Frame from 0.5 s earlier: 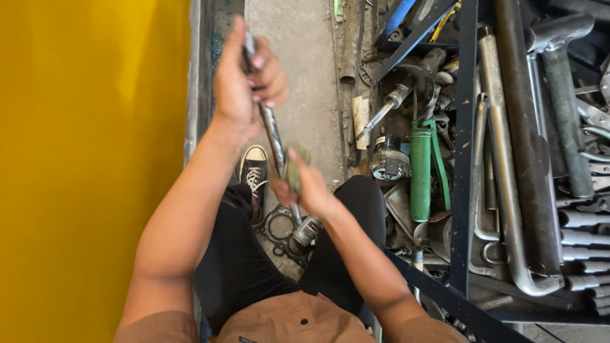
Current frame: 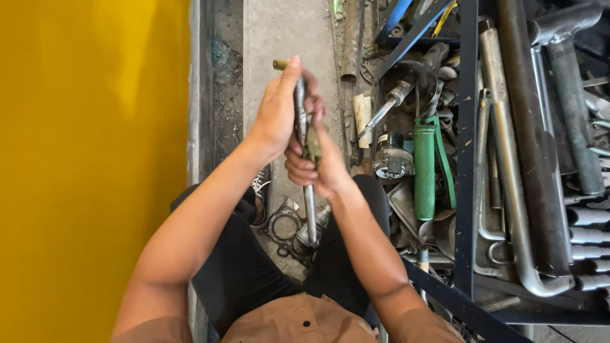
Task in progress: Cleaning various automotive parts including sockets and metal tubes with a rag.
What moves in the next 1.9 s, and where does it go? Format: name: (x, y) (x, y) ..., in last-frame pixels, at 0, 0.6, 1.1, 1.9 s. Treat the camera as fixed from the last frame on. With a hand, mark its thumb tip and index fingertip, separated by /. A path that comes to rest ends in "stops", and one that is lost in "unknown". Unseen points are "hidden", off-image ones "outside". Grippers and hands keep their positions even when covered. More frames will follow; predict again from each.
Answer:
L-shaped chrome socket wrench: (304, 148) (349, 151) (312, 122) (256, 111)
olive green rag: (312, 145) (377, 108) (340, 119) (329, 86)
left hand: (281, 55)/(304, 92) (340, 186)/(332, 200) (304, 148)/(300, 183) (260, 118)/(267, 156)
right hand: (320, 114)/(303, 153) (367, 87)/(375, 100) (307, 104)/(304, 98) (314, 72)/(313, 98)

